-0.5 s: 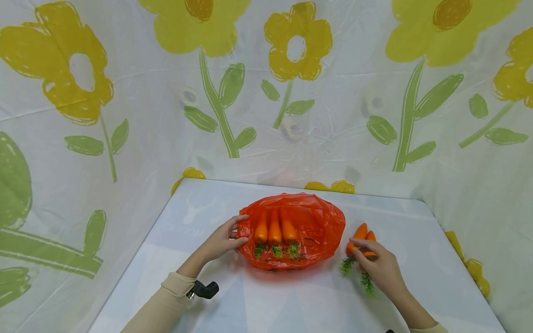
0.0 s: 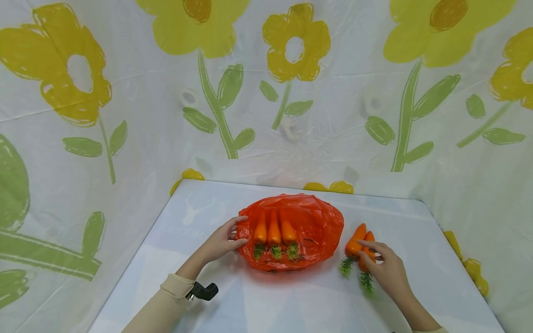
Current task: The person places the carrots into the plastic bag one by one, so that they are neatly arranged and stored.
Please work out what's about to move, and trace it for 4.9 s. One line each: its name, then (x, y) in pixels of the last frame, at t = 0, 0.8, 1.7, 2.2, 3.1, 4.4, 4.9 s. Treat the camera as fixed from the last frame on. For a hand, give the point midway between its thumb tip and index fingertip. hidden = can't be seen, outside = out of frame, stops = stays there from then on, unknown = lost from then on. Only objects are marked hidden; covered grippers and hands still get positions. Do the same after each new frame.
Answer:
orange carrot with green leaves: (367, 255) (367, 255) (371, 255) (384, 256) (387, 256) (374, 249) (367, 246)
right hand: (358, 249) (363, 256) (368, 257) (380, 258) (384, 257) (371, 252) (365, 249)

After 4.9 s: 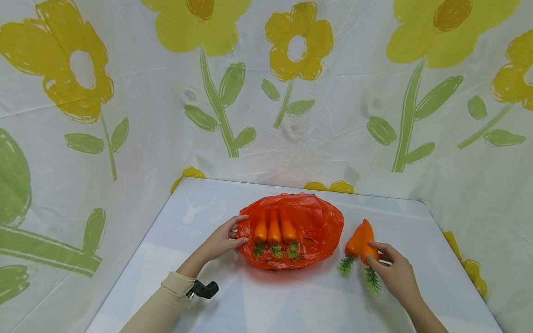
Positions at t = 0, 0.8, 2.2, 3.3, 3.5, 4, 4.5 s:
orange carrot with green leaves: (368, 246) (363, 242) (345, 234) (317, 237) (313, 237) (305, 236) (301, 232)
right hand: (365, 249) (361, 246) (344, 242) (315, 242) (311, 241) (303, 239) (297, 232)

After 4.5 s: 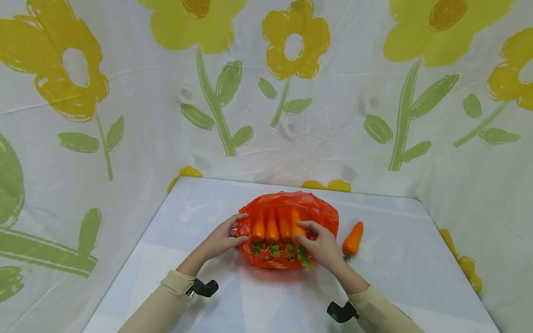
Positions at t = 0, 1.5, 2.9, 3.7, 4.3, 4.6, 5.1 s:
right hand: (294, 230) (292, 229) (292, 233) (297, 235) (308, 233) (316, 233) (331, 231)

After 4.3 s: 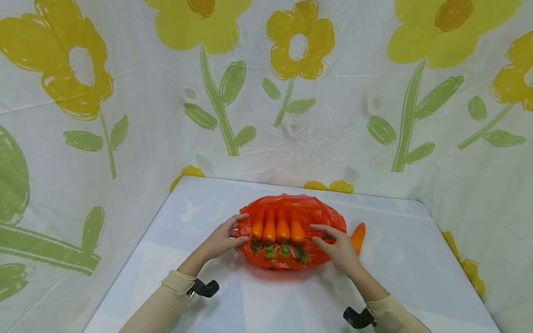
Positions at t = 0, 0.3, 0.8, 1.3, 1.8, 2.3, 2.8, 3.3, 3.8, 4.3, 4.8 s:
orange carrot with green leaves: (357, 240) (357, 240) (357, 240) (357, 240) (357, 240) (356, 241) (356, 241) (366, 244) (378, 247) stops
right hand: (310, 234) (318, 234) (334, 232) (350, 228) (357, 237) (354, 241) (350, 243) (363, 247) (374, 250) stops

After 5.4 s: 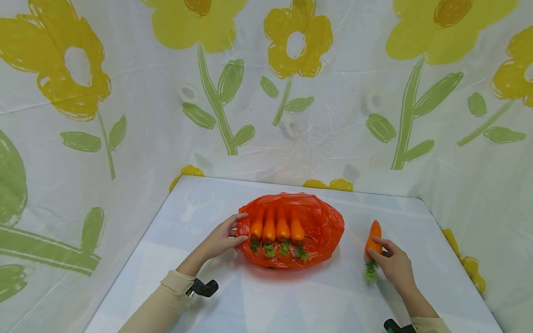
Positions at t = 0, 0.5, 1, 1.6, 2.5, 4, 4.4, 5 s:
orange carrot with green leaves: (373, 243) (368, 239) (366, 236) (360, 233) (343, 228) (315, 237) (310, 235) (307, 229)
right hand: (371, 245) (367, 242) (364, 240) (358, 235) (342, 234) (313, 239) (307, 236) (304, 227)

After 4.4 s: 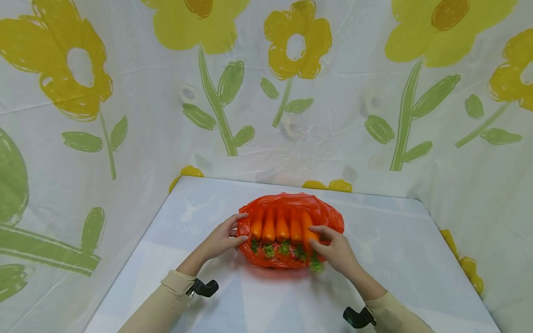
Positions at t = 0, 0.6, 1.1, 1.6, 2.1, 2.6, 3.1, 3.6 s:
right hand: (307, 236) (304, 228) (305, 223) (305, 227) (305, 231) (304, 232) (306, 233) (309, 236)

